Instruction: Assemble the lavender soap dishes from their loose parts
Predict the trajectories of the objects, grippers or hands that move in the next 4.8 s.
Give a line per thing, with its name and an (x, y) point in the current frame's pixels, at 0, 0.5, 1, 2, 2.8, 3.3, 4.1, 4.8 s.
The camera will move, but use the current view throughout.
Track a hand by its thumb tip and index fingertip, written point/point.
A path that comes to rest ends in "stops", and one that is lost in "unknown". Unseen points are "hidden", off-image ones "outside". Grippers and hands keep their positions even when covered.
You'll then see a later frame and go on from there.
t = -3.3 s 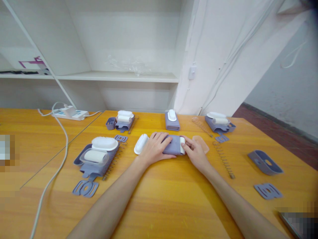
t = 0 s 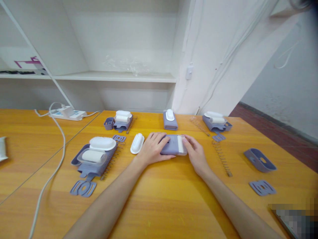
white oval brush: (137, 143) (137, 143) (137, 143) (137, 143) (154, 141) (164, 140) (167, 142) (163, 142)
left hand: (174, 157)/(170, 139) (175, 159)/(172, 141) (175, 159)/(174, 141) (157, 135)/(156, 135) (147, 134)/(143, 134) (170, 147)/(167, 136) (168, 148)/(173, 138) (161, 145)/(162, 130)
right hand: (184, 139)/(182, 136) (182, 142)/(180, 137) (180, 143)/(179, 137) (169, 152)/(172, 139) (174, 149)/(177, 137) (172, 154)/(172, 140) (169, 156)/(170, 138) (169, 156)/(170, 141)

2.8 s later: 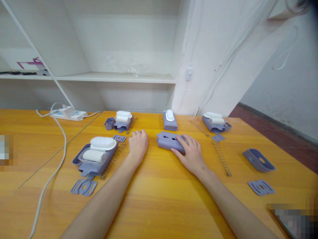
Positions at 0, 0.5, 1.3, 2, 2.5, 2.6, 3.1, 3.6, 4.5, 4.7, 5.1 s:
lavender soap dish body: (169, 141) (170, 147) (171, 150) (168, 151) (167, 146) (166, 147) (167, 147) stops
white oval brush: (153, 141) (164, 140) (167, 142) (163, 142) stops
left hand: (147, 134)/(143, 135) (170, 147)/(167, 136) (167, 148)/(173, 138) (161, 145)/(162, 130) (164, 141)/(156, 135) (165, 142)/(156, 138) (164, 143)/(156, 139) (164, 145)/(157, 140) (165, 145)/(155, 140) (164, 144)/(157, 137) (166, 144)/(158, 136)
right hand: (174, 149)/(176, 137) (172, 154)/(171, 140) (169, 156)/(170, 139) (169, 156)/(170, 141) (171, 152)/(174, 138) (171, 152)/(174, 138) (171, 152)/(174, 139) (172, 152)/(174, 137) (172, 154)/(173, 140) stops

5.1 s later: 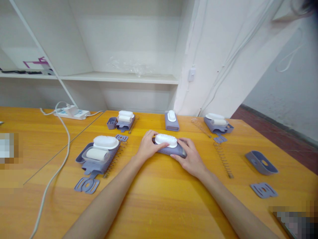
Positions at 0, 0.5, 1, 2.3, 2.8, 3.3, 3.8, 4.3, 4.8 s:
clear plastic cap: (183, 152) (183, 152) (183, 149) (183, 150) (183, 150) (182, 148) (182, 148) (180, 147) (181, 143)
left hand: (168, 144)/(160, 136) (170, 146)/(162, 136) (170, 145)/(161, 135) (171, 144)/(161, 139) (155, 132)/(155, 137) (156, 133)/(153, 144) (158, 134)/(154, 145) (173, 150)/(168, 155) (177, 153)/(172, 158)
right hand: (173, 154)/(175, 141) (173, 155)/(174, 141) (173, 151)/(177, 137) stops

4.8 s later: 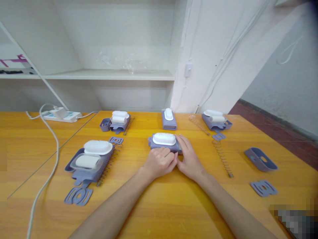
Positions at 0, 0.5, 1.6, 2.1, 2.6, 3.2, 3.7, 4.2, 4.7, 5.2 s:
lavender oval end cup: (260, 159) (260, 159) (260, 159) (260, 159) (235, 156) (199, 151) stops
long metal spring: (223, 159) (223, 159) (223, 159) (223, 159) (223, 159) (223, 159) (223, 159) (223, 159) (216, 160) (213, 137)
right hand: (176, 153)/(175, 136) (176, 152)/(175, 135) (179, 151)/(177, 135) (223, 131)/(228, 124) unknown

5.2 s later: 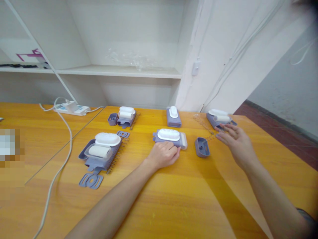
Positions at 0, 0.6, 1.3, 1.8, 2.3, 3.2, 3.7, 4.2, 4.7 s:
long metal spring: (218, 135) (218, 150) (217, 183) (233, 147) (231, 140) (202, 146) (198, 152) (196, 148) (203, 148)
lavender slotted plate: (265, 184) (265, 184) (265, 184) (265, 184) (193, 159) (177, 146) (174, 142) (172, 143) (171, 141)
left hand: (178, 149)/(173, 154) (178, 150)/(173, 154) (181, 158)/(174, 157) (188, 172)/(178, 158) (194, 172)/(187, 165) (173, 147)/(178, 144) (170, 141)/(172, 136) (167, 137)/(167, 135) (166, 135)/(164, 133)

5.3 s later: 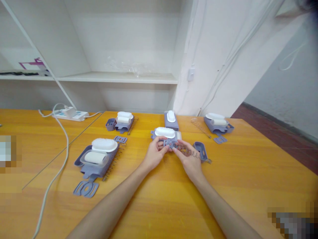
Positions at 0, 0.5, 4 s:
lavender slotted plate: (169, 143) (169, 144) (173, 150)
left hand: (172, 146)/(167, 140) (172, 146)/(167, 140) (164, 153)/(168, 159)

